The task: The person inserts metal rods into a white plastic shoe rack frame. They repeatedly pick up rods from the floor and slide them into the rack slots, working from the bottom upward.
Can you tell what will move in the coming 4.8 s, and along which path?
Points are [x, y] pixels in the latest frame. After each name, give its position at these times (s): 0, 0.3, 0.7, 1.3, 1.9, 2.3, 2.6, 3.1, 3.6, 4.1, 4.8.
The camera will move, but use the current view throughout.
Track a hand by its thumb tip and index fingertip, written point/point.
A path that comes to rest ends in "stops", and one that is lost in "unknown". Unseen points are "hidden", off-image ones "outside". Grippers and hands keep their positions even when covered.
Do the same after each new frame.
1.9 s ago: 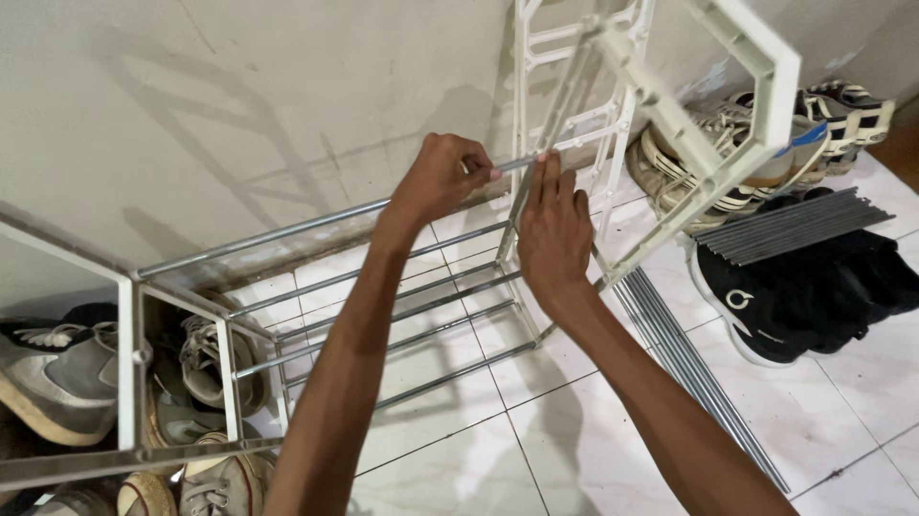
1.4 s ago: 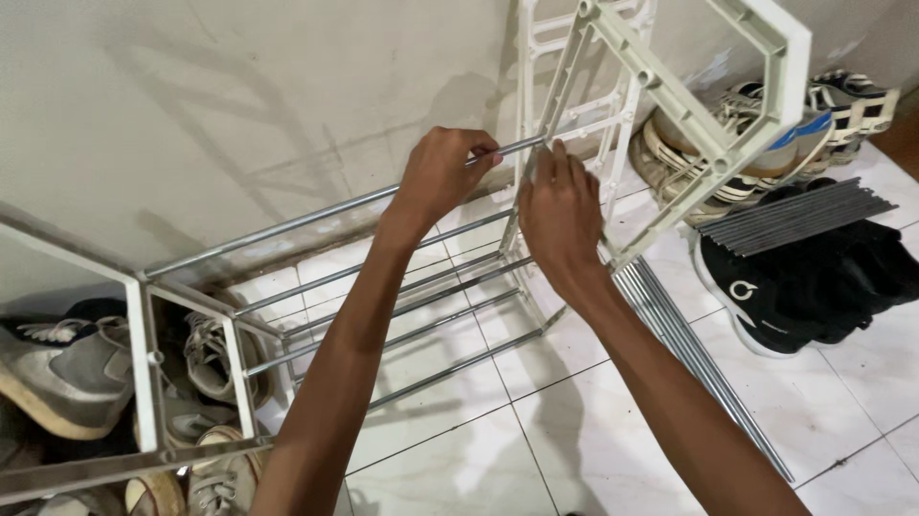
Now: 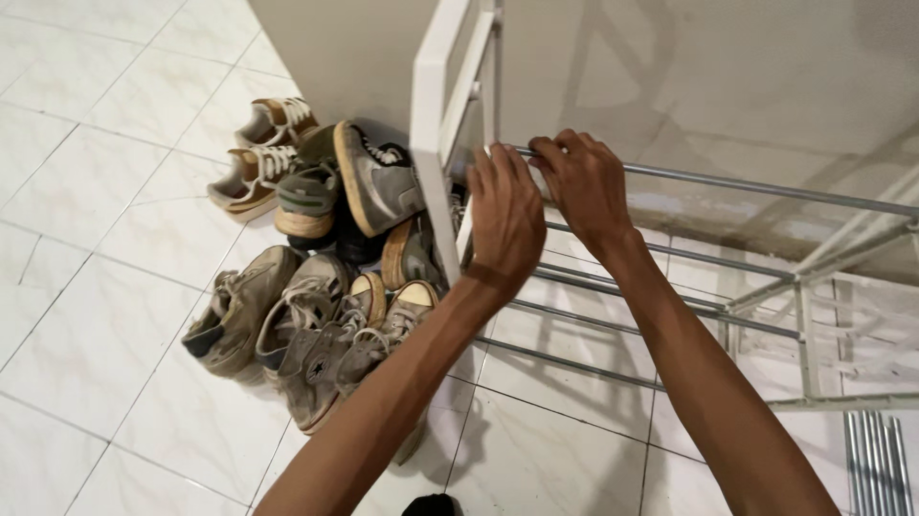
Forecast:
silver metal rod: [714, 181] [685, 184] [687, 186] [696, 199] [712, 202] [723, 204] [724, 204] [724, 212] stops
left hand: [519, 193]/[506, 150] [508, 198]/[490, 155] [505, 196]/[493, 148] [500, 194]/[490, 156] [495, 200]/[491, 148] [496, 197]/[492, 149] [489, 200]/[490, 164] [488, 199]/[491, 147] [482, 200]/[490, 150] stops
right hand: [532, 162]/[535, 147] [529, 161]/[533, 154] [532, 148]/[535, 152] [525, 155]/[535, 154] [525, 158]/[539, 153] [527, 155]/[539, 153] [533, 149]/[541, 157] [523, 167]/[541, 154] [530, 155]/[541, 161] [528, 161]/[545, 157] [532, 159]/[554, 171]

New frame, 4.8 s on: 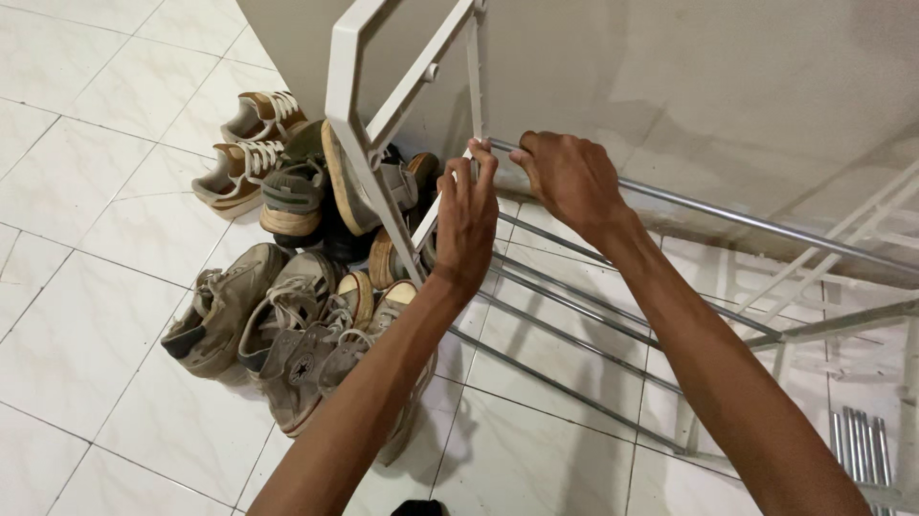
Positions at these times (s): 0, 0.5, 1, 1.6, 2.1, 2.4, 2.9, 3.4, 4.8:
silver metal rod: [707, 208] [710, 209] [711, 224] [721, 215] [715, 218] [720, 218] [726, 230] [759, 220] [596, 293]
left hand: [461, 197]/[471, 143] [465, 195]/[473, 140] [465, 203]/[474, 140] [465, 199]/[474, 140] [466, 207]/[474, 144] [466, 208]/[475, 145] [467, 202]/[476, 143] [464, 197]/[468, 138] [493, 245]/[503, 230]
right hand: [513, 154]/[536, 167] [517, 153]/[534, 158] [517, 156]/[529, 154] [516, 146]/[533, 161] [515, 153]/[534, 158] [523, 162]/[533, 157] [524, 152]/[530, 162] [558, 150]/[563, 157] [539, 264]/[544, 263]

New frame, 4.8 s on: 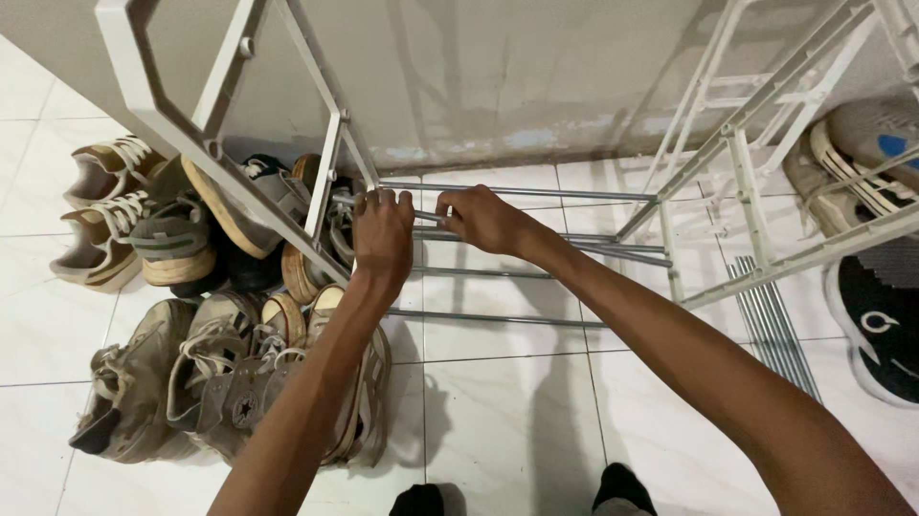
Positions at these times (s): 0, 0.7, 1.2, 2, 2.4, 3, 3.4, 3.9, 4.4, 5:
silver metal rod: [503, 232] [537, 256] [612, 276] [619, 240] [665, 296] [776, 372] [771, 361] [763, 364] [780, 378] [780, 378]
left hand: [398, 221]/[402, 204] [441, 224]/[448, 223] [520, 241]/[529, 241] [551, 219]/[567, 213] [602, 279]/[633, 271] [703, 335]/[728, 333] [732, 320]/[754, 322] [727, 328]/[747, 324] [728, 344]/[756, 338] [711, 335]/[739, 318]
right hand: [442, 223]/[448, 221] [526, 258]/[527, 253] [612, 280]/[614, 276] [624, 250]/[628, 250] [676, 304]/[677, 296] [781, 377]/[787, 376] [808, 418]/[808, 412] [778, 416]/[777, 415] [809, 419]/[816, 412] [752, 350]/[763, 345]

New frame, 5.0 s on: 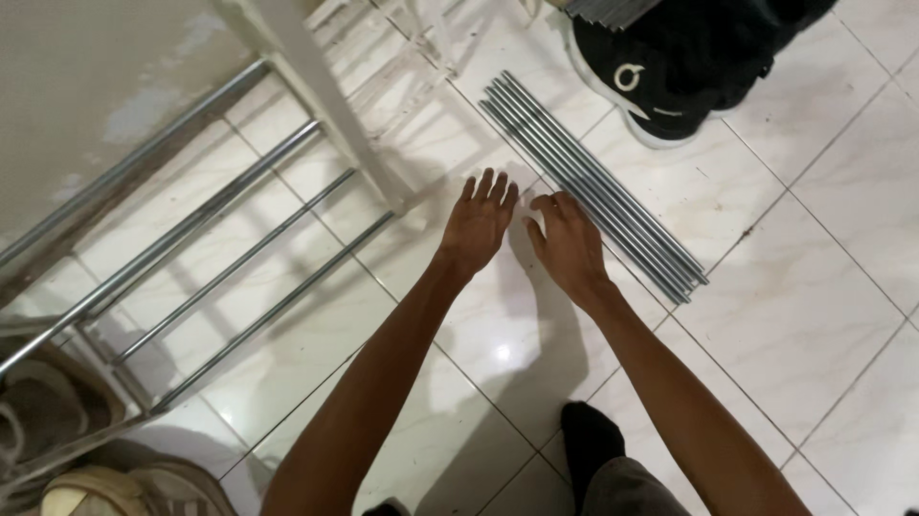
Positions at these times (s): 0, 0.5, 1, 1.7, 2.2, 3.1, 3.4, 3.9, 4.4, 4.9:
silver metal rod: [122, 171] [122, 171] [122, 171] [122, 171] [122, 171] [122, 171] [122, 171] [163, 189] [183, 189] [166, 191]
left hand: [497, 217]/[509, 183] [403, 248]/[407, 226] [270, 246]/[264, 247] [88, 335]/outside [40, 393]/outside [26, 406]/outside outside outside outside outside
right hand: [530, 220]/[537, 207] [428, 234]/[440, 236] [278, 244]/[291, 239] [91, 345]/[46, 326] outside outside outside outside outside outside

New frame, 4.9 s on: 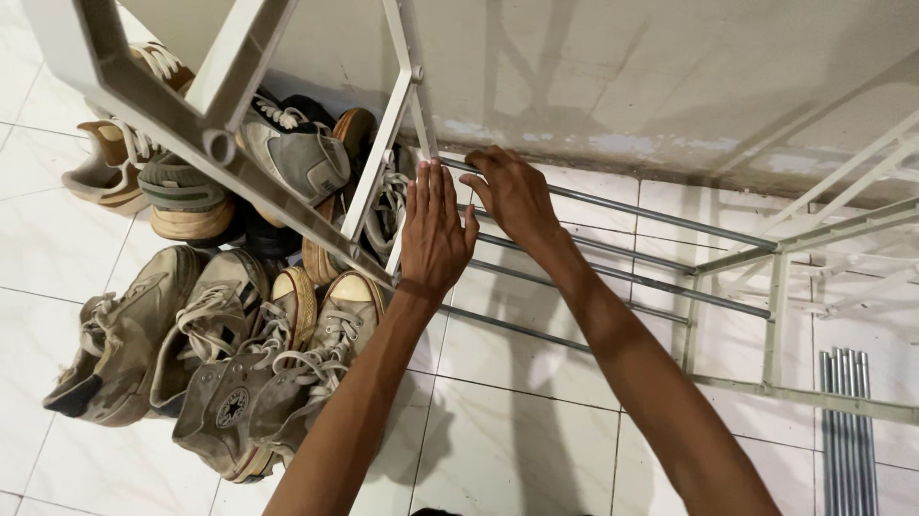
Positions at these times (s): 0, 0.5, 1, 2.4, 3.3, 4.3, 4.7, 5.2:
silver metal rod: [607, 204] [609, 204] [612, 210] [600, 211] [575, 202] [557, 205] stops
left hand: [471, 207]/[441, 166] [466, 206]/[435, 168] [465, 207]/[437, 167] [517, 218]/[524, 180] [738, 251]/[742, 232] [741, 244]/[717, 238] [753, 243]/[722, 240] [738, 250]/[747, 235]
right hand: [464, 178]/[471, 162] [464, 171]/[471, 167] [458, 174]/[473, 168] [534, 195]/[546, 182] [776, 285]/[799, 261] [773, 296]/[797, 256] [769, 297]/[795, 255] [768, 290]/[795, 252]

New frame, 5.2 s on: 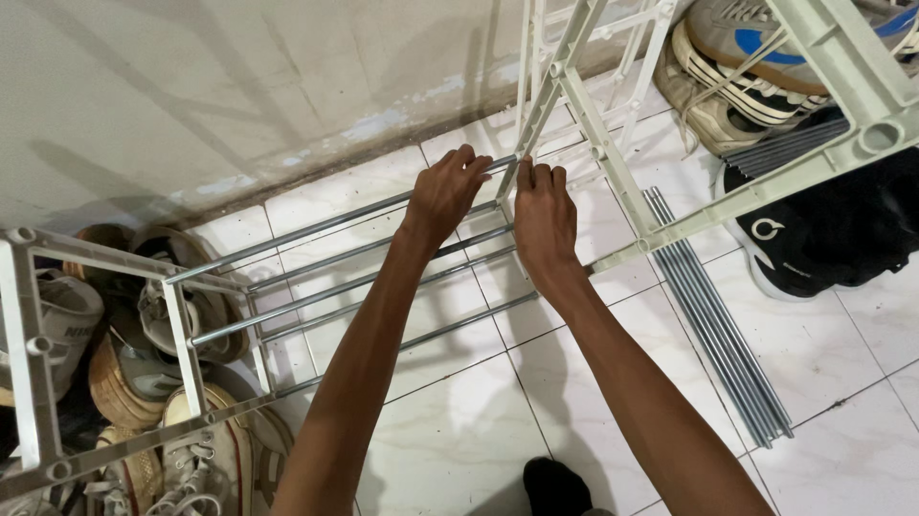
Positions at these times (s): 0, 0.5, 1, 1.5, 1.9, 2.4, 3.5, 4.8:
left hand: [491, 180]/[488, 165] [497, 175]/[489, 167] [495, 183]/[483, 166] [495, 179]/[479, 181] [495, 176]/[480, 180] [484, 180]/[487, 167] [489, 179]/[480, 171] [483, 181]/[475, 179]

